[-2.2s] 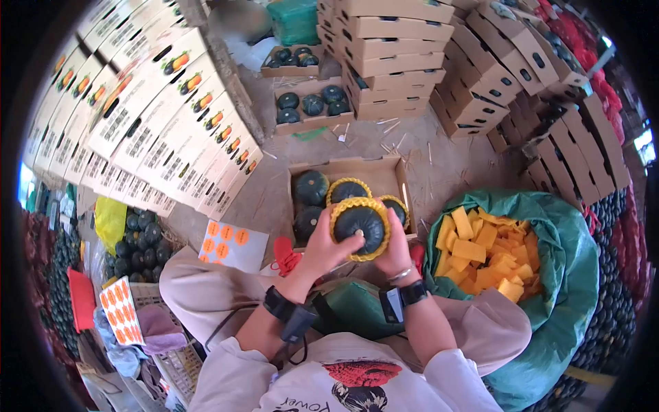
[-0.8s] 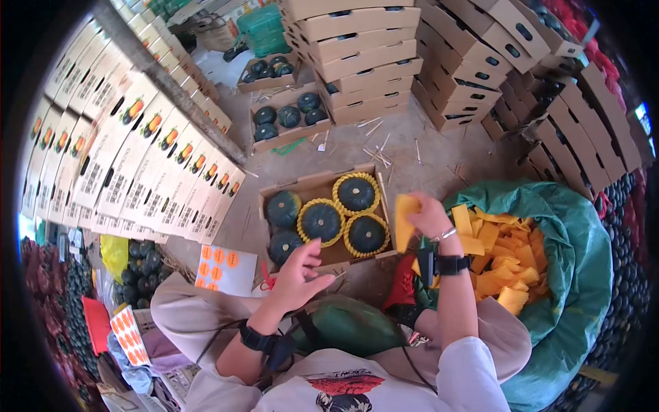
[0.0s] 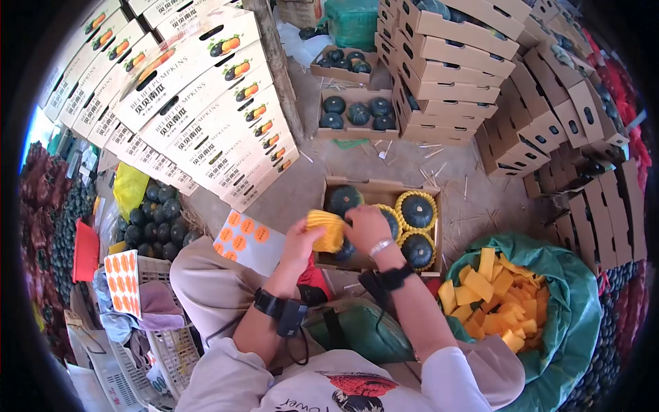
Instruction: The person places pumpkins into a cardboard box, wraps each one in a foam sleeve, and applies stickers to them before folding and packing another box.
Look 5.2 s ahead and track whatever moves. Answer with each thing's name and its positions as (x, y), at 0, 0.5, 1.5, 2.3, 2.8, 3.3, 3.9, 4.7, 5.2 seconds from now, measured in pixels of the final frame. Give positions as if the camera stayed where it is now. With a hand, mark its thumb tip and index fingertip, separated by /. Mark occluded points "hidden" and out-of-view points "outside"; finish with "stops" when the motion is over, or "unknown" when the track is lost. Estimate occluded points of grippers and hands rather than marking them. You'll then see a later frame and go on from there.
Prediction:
dark green pumpkin: (345, 200) (337, 238) (350, 255) (348, 203) stops
dark green pumpkin: (343, 247) (343, 247) (343, 247) (343, 247) (343, 247) (343, 247) (331, 240) (331, 270) (333, 276)
yellow foam net sleeve: (325, 231) (319, 220) (351, 257) (350, 204) stops
yellow foam net sleeve: hidden hidden hidden hidden (483, 262) (364, 307) (304, 234) (330, 271) (333, 277)
left hand: (325, 233)/(327, 225) (319, 238)/(326, 212) (356, 265)/(339, 230) (358, 225)/(367, 193) (345, 230)/(348, 200) (348, 317)/(350, 304) (299, 242)/(291, 226) (325, 281)/(319, 245) (333, 282)/(328, 249)
right hand: (346, 228)/(352, 211) (363, 223)/(353, 206) (385, 239)/(363, 228) (372, 220)/(380, 209) (474, 279)/(477, 265) (371, 282)/(365, 278) (325, 257)/(333, 229) (367, 261)/(359, 253) (358, 261)/(344, 248)

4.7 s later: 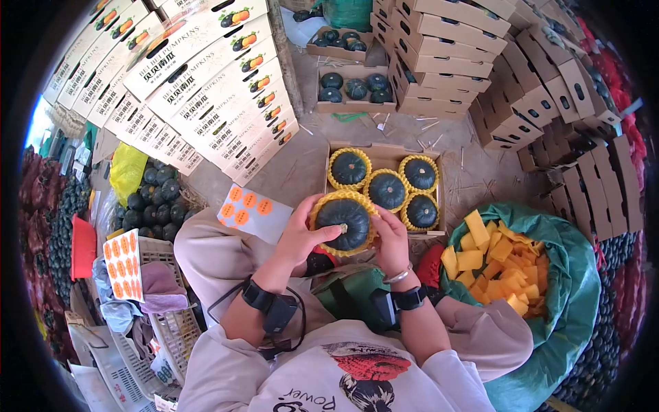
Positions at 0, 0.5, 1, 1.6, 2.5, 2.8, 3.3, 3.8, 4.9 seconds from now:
dark green pumpkin: (343, 224) (345, 231) (341, 197) (356, 203) (344, 198) stops
yellow foam net sleeve: (343, 224) (346, 231) (349, 198) (361, 204) (344, 199) stops
yellow foam net sleeve: hidden hidden hidden hidden (365, 276) (374, 230) (375, 210) (383, 214) hidden
yellow foam net sleeve: hidden hidden hidden hidden hidden hidden (487, 225) (487, 225) (391, 224)
left hand: (340, 231)/(332, 198) (347, 235)/(339, 204) (354, 215)/(346, 176) (362, 220)/(366, 188) (382, 265)/(383, 238) (368, 232)/(361, 223) (370, 207)/(376, 193) (376, 218)/(374, 206) (386, 235)/(388, 224)
right hand: (378, 213)/(370, 207) (370, 212)/(355, 203) (362, 190)/(361, 177) (402, 173)/(399, 161) (385, 272)/(380, 263) (395, 231)/(397, 222) (387, 214)/(390, 200) (467, 211)/(466, 213) (405, 221)/(396, 216)

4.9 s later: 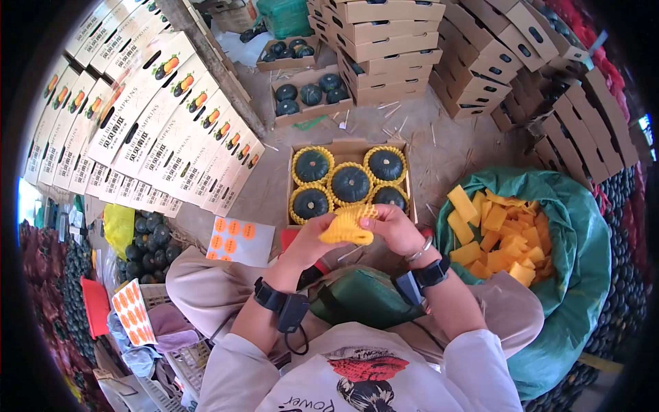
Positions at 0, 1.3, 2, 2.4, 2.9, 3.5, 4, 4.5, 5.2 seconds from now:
yellow foam net sleeve: (348, 226) (335, 160) (345, 158) stops
white sheet of orange stickers: (240, 241) (240, 241) (240, 241) (218, 251) (229, 255) (140, 217) (247, 263) (253, 233) (265, 255)
orange star-shaped sticker: hidden hidden hidden hidden hidden hidden (274, 224) (352, 182) (354, 184)
left hand: (347, 237)/(349, 226) (297, 209)/(296, 214) (146, 311)/(149, 310) (230, 265)/(230, 271) (237, 277)/(229, 281) (166, 268)/(152, 236) (244, 251)/(249, 239) (238, 244)/(244, 226) (260, 247)/(260, 222)
right hand: (363, 219)/(355, 216) (344, 165)/(348, 158) (333, 193)/(335, 169) (343, 228)/(343, 213) (327, 221)/(327, 212) (175, 256)/(164, 241) (278, 230)/(277, 228) (346, 192)/(348, 185) (268, 218)/(268, 219)

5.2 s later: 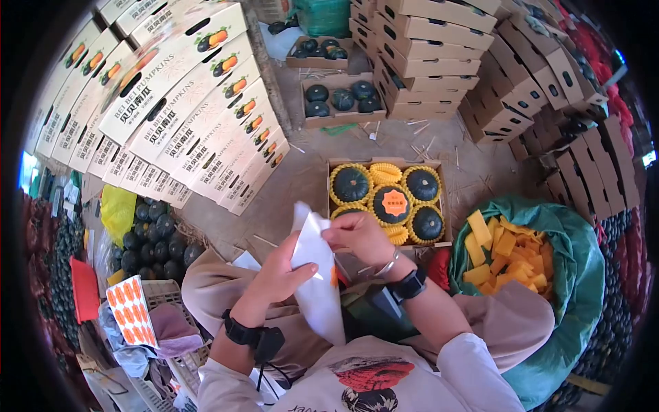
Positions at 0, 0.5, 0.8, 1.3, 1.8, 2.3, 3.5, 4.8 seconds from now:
white sheet of orange stickers: (318, 273) (287, 255) (290, 245) (306, 255) (312, 241) (340, 259) (285, 224) (334, 285)
orange star-shaped sticker: (322, 225) (350, 181) stops
orange star-shaped sticker: hidden hidden hidden (354, 204) (423, 179) stops
orange star-shaped sticker: hidden hidden hidden hidden hidden hidden (316, 180) (355, 230)
left hand: (315, 264)/(313, 237) (289, 237)/(288, 234) (287, 236)/(291, 222) (270, 256)/(281, 225) (286, 240)/(292, 219) (318, 265)/(324, 241) (266, 244)/(269, 224) (333, 245)/(333, 239)
right hand: (325, 234)/(323, 234) (352, 195)/(350, 189) (346, 203)/(336, 189) (370, 208)/(368, 210) (421, 190)/(418, 181) (344, 268)/(347, 249) (350, 239)/(343, 224) (347, 254)/(356, 223)

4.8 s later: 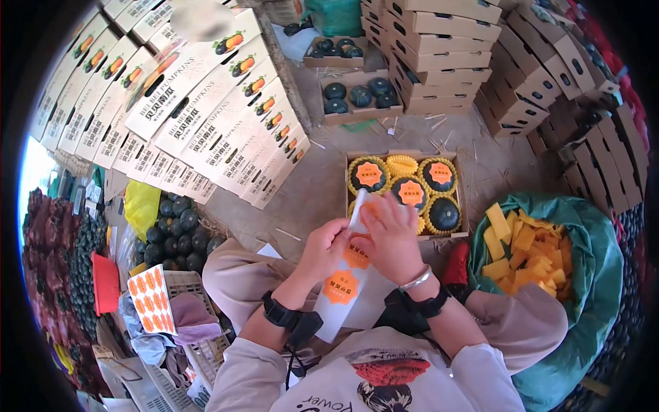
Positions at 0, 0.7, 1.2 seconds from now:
white sheet of orange stickers: (347, 268) (349, 256) (182, 258)
orange star-shaped sticker: (369, 214) (447, 208) hidden
left hand: (348, 230)/(349, 225) (330, 228)/(332, 224) (159, 238)/(164, 224)
right hand: (361, 238)/(369, 207) (447, 219)/(447, 217) (433, 224)/(439, 200)

